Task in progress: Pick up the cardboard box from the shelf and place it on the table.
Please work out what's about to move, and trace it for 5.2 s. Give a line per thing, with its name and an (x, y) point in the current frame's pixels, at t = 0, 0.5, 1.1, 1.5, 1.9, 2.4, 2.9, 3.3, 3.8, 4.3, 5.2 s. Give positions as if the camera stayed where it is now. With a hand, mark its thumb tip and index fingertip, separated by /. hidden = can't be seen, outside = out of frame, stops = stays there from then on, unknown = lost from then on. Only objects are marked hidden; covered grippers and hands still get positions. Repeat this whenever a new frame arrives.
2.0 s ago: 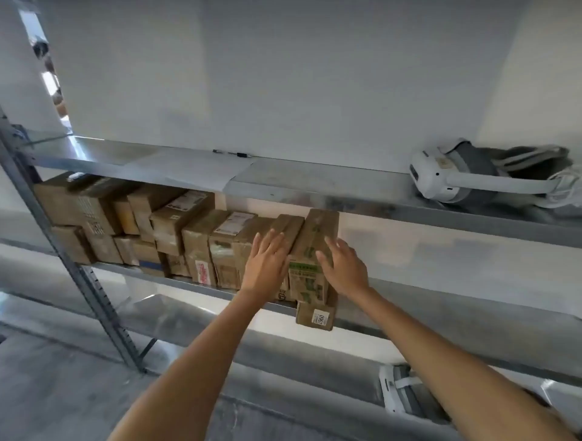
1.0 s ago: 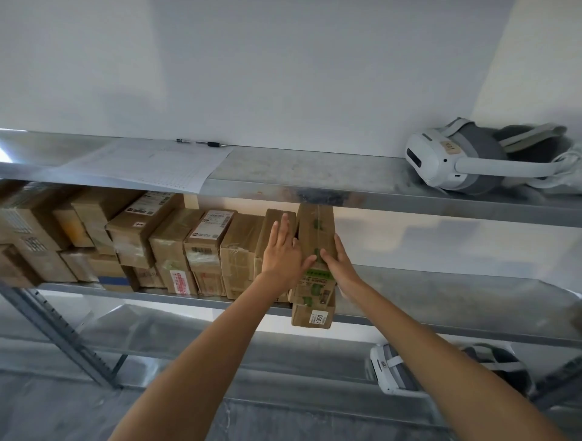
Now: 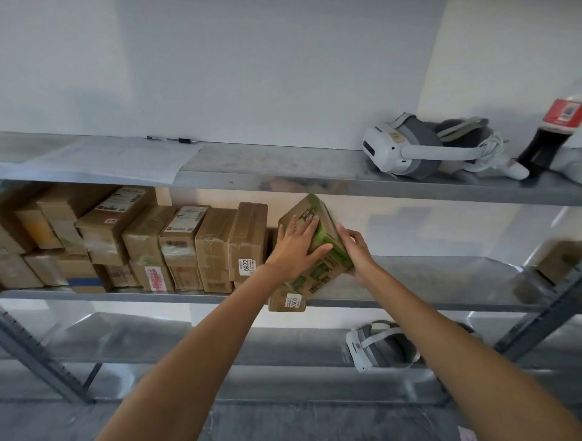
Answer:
cardboard box with green stripe and cat logo: (316, 246) (351, 272) (324, 336) (71, 371) outside outside outside outside outside outside hidden
left hand: (330, 244)/(316, 215) (339, 258)/(337, 244) (317, 346)/(289, 298) (61, 382)/(9, 334) outside outside outside unknown
right hand: (337, 225)/(337, 233) (372, 258)/(365, 264) (344, 346)/(346, 289) (103, 385)/(95, 307) outside outside outside outside outside outside unknown

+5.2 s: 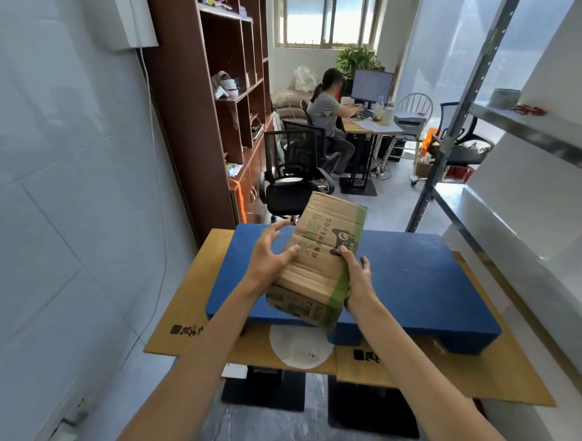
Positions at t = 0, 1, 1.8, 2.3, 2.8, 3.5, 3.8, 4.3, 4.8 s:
cardboard box with green stripe and cat logo: (318, 259) (283, 240) (268, 219) (263, 217) (263, 217) hidden hidden hidden hidden
left hand: (299, 246)/(291, 222) (256, 240)/(253, 225) (246, 215)/(246, 206) (247, 182)/(244, 175) (410, 235)/(421, 221) unknown
right hand: (337, 249)/(356, 256) (306, 240)/(306, 227) (290, 221)/(296, 210) (322, 211)/(325, 202) (482, 291)/(488, 286) unknown

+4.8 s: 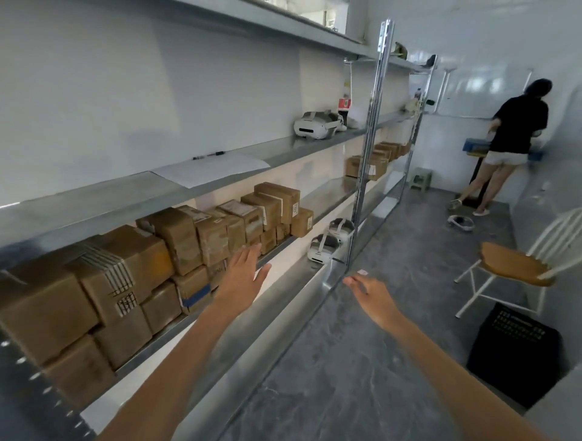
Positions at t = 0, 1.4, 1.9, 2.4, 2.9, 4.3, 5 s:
brown box with shipping label and 6922 sticker: (278, 201) (284, 195) (300, 179) (332, 182) (323, 189) outside hidden
left hand: (269, 262)/(258, 244) (277, 194)/(272, 187) (299, 178)/(291, 168) (332, 183)/(320, 176) (323, 194)/(307, 183) outside unknown
right hand: (349, 280)/(344, 287) (277, 194)/(272, 180) (306, 174)/(301, 168) (337, 180)/(329, 167) (327, 191)/(315, 177) outside unknown

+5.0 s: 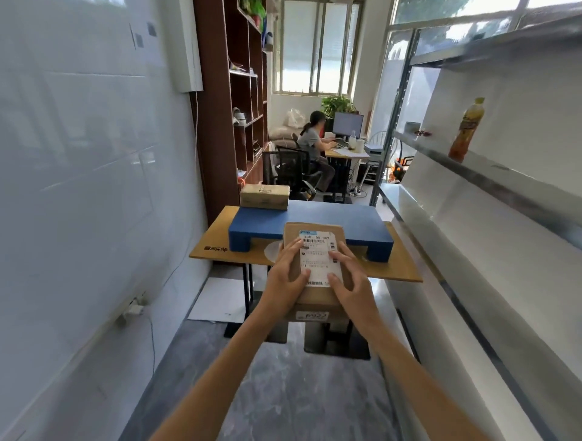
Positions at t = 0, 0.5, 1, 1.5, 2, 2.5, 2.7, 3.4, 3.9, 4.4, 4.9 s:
brown box with shipping label and 6922 sticker: (315, 270) (309, 215) (307, 190) (301, 184) (302, 185) (299, 196) (299, 195) (298, 198) (298, 198) hidden hidden
left hand: (309, 268)/(302, 239) (306, 218)/(302, 200) (305, 192)/(304, 182) (300, 187)/(299, 182) (300, 187)/(301, 185) (284, 191)/(282, 186) (284, 192)/(282, 186) (314, 183)/(315, 178) (360, 220)/(372, 215) (394, 308)/(422, 312) outside
right hand: (326, 273)/(331, 252) (318, 220)/(320, 207) (314, 195)/(315, 187) (311, 191)/(310, 183) (309, 191)/(309, 183) (306, 200)/(311, 192) (307, 200)/(310, 190) (332, 192)/(335, 189) (377, 239)/(383, 239) (363, 387)/(379, 385) outside

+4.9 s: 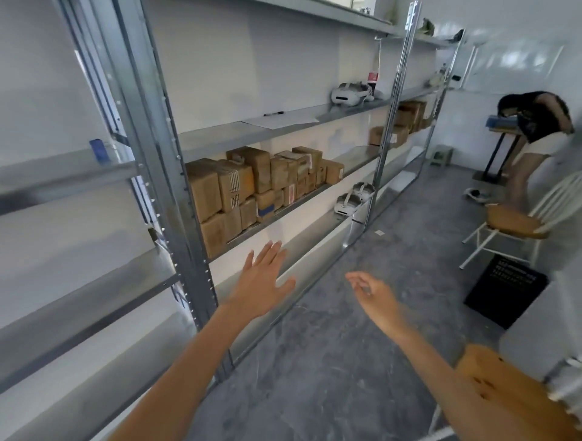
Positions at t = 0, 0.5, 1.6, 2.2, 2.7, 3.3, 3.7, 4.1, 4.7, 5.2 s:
small brown box with handwritten label: (307, 157) (307, 157) (307, 157) (307, 155) (313, 144) (333, 148) (331, 155) (326, 173) (336, 229) (261, 295)
left hand: (294, 272)/(286, 246) (306, 206)/(303, 197) (325, 160)/(322, 155) (305, 149)/(303, 146) (305, 145)/(303, 142) (338, 145)/(331, 138) (340, 149)/(330, 143) (336, 168)/(326, 161) (350, 221)/(340, 213) (273, 284)/(256, 284)
right hand: (353, 284)/(343, 278) (365, 228)/(358, 224) (345, 159)/(341, 157) (306, 153)/(308, 144) (319, 134)/(317, 129) (344, 143)/(337, 132) (339, 150)/(332, 141) (334, 163)/(324, 157) (338, 215)/(330, 205) (265, 273)/(241, 266)

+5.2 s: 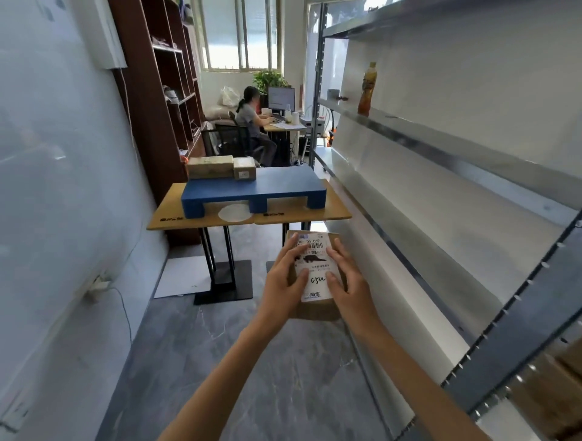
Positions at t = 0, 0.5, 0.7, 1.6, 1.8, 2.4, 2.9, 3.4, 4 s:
small brown box with handwritten label: (313, 273) (285, 215) (275, 191) (271, 154) (270, 147) (263, 143) (263, 159) stops
left hand: (307, 269)/(306, 245) (280, 212)/(276, 197) (270, 188)/(268, 175) (266, 150)/(266, 143) (266, 145)/(266, 137) (261, 140)/(260, 132) (260, 156)/(257, 149) (251, 163)/(244, 158) (251, 161)/(244, 157)
right hand: (325, 271)/(331, 244) (291, 212)/(296, 196) (280, 189)/(285, 175) (275, 152)/(277, 145) (275, 146)/(275, 139) (267, 142)/(268, 137) (268, 158)/(269, 155) stops

